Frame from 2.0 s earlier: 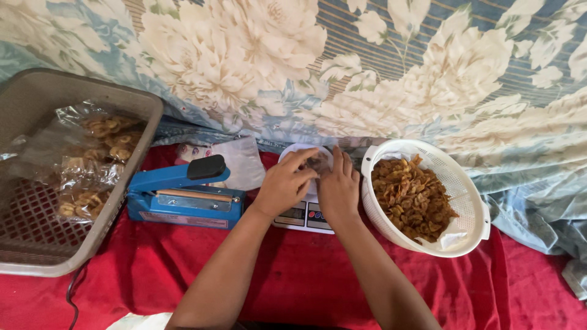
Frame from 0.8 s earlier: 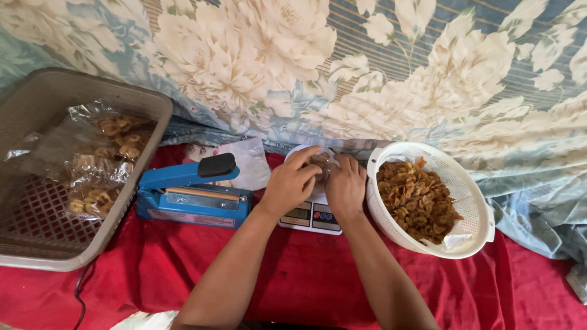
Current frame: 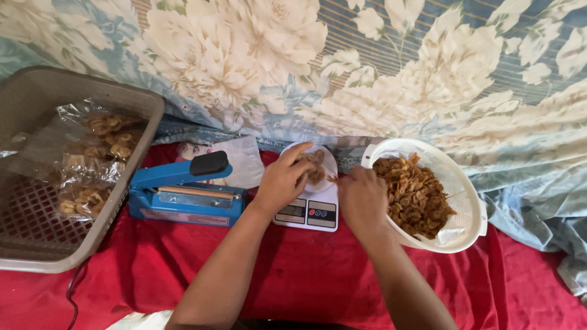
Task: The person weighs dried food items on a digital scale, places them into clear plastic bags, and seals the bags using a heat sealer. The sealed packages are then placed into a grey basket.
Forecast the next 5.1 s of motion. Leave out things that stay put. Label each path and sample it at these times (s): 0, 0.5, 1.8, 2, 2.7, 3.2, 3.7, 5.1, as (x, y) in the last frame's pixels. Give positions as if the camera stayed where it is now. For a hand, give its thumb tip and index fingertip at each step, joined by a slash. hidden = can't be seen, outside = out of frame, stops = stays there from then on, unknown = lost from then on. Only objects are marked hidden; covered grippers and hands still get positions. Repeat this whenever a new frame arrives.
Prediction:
clear plastic bag of dried chips: (316, 168) (315, 168) (315, 167) (315, 166) (317, 168) (323, 177) (316, 212) (339, 144)
left hand: (306, 175)/(311, 168) (307, 174)/(311, 168) (306, 173)/(309, 167) (315, 184)/(322, 181) (297, 175)/(301, 169) (294, 183)/(300, 176) (298, 209)/(291, 201) (332, 137)/(328, 124)
right hand: (341, 185)/(345, 187) (407, 178)/(407, 175) (392, 181)/(393, 180) (360, 193)/(355, 187) (338, 182)/(336, 178) (341, 177)/(348, 177) (352, 211)/(346, 207) (369, 129)/(359, 130)

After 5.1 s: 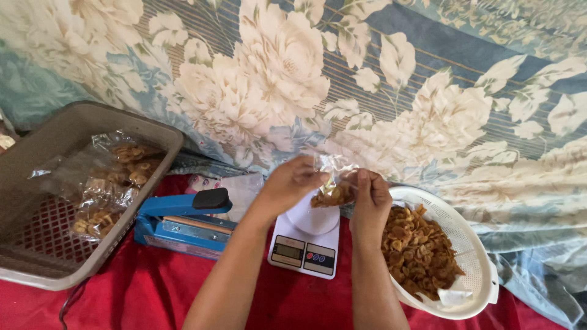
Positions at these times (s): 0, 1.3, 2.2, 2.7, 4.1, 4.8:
left hand: (327, 176)/(324, 164) (324, 162)/(325, 163) (331, 170)/(335, 164) (322, 161)/(327, 162) (322, 160)/(324, 156) (331, 171)/(335, 166)
right hand: (364, 171)/(355, 172) (369, 178)/(361, 175) (373, 177)/(368, 175) (362, 176)/(354, 176) (357, 178)/(352, 175) (371, 177)/(367, 175)

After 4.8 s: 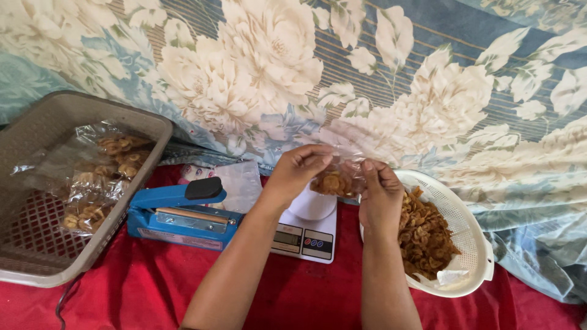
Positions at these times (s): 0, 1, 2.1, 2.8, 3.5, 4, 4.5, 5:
clear plastic bag of dried chips: (338, 172) (301, 186) (306, 185) (318, 180) (310, 181) (308, 183) (303, 192) (250, 186)
left hand: (326, 159)/(331, 154) (293, 160)/(296, 163) (291, 171)/(296, 170) (294, 176)/(298, 169) (293, 173)/(296, 168) (288, 173)/(291, 166) (288, 173)/(294, 174) (210, 237)/(205, 218)
right hand: (368, 165)/(364, 162) (328, 179)/(325, 169) (329, 173)/(326, 171) (343, 167)/(342, 168) (334, 169)/(332, 170) (328, 173)/(324, 170) (327, 176)/(321, 173) (257, 177)/(252, 175)

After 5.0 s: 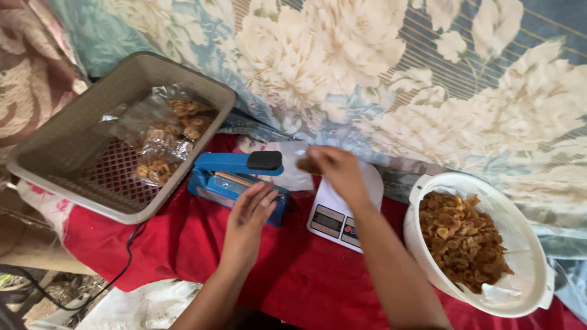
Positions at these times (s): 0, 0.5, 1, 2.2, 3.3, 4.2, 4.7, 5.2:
clear plastic bag of dried chips: (308, 164) (254, 189) (243, 186) stops
left hand: (266, 205)/(263, 187) (245, 202)/(245, 188) (251, 203)/(241, 189) (256, 206)/(222, 185) (258, 205)/(219, 185) (249, 202)/(232, 187) (248, 203)/(235, 188) (248, 202)/(229, 187)
right hand: (316, 156)/(311, 153) (263, 203)/(249, 196) (261, 195)/(245, 176) (242, 196)/(221, 173) (273, 198)/(265, 178) stops

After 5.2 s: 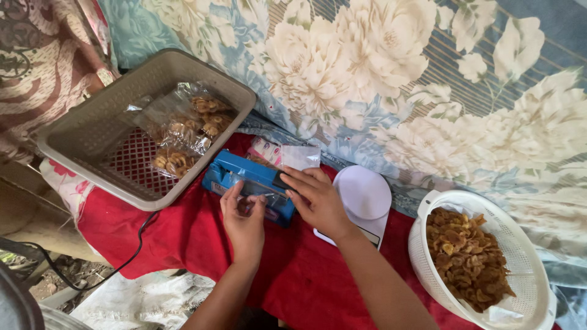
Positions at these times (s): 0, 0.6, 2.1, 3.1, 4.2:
clear plastic bag of dried chips: (256, 181) (258, 183) (258, 184) (259, 184) (290, 187)
left hand: (262, 198)/(244, 182) (264, 197)/(243, 182) (265, 200)/(239, 182) (262, 193)/(265, 204) (294, 192)/(300, 198)
right hand: (287, 194)/(281, 176) (280, 177)/(270, 159) (282, 198)/(277, 180) (283, 193)/(279, 180) (311, 194)/(311, 159)

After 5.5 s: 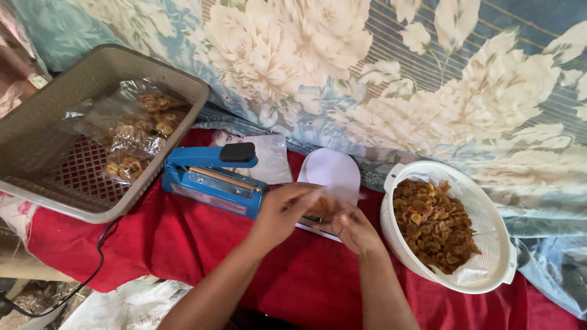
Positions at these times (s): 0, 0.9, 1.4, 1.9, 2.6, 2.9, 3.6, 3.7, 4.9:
clear plastic bag of dried chips: (322, 204) (128, 158) stops
small clear plastic bag: hidden (269, 167) (315, 181) (365, 195) (392, 191) (408, 194) (404, 196) (398, 195) (391, 190)
pinch of dried chips: hidden hidden hidden hidden hidden hidden (433, 199) (416, 194) hidden
left hand: (314, 196)/(320, 191) (222, 174)/(217, 159) (299, 192)/(295, 171) (345, 191)/(345, 189) (378, 192)/(382, 189) (399, 200)/(407, 194) (395, 194)/(400, 189) (392, 194)/(401, 187) (389, 181)/(394, 173)
right hand: (339, 213)/(324, 197) (281, 194)/(271, 182) (338, 185)/(332, 177) (402, 199)/(408, 188) (404, 199)/(407, 196) (431, 208)/(432, 201) (445, 202)/(443, 196) (428, 198)/(427, 190) (408, 193)/(406, 182)

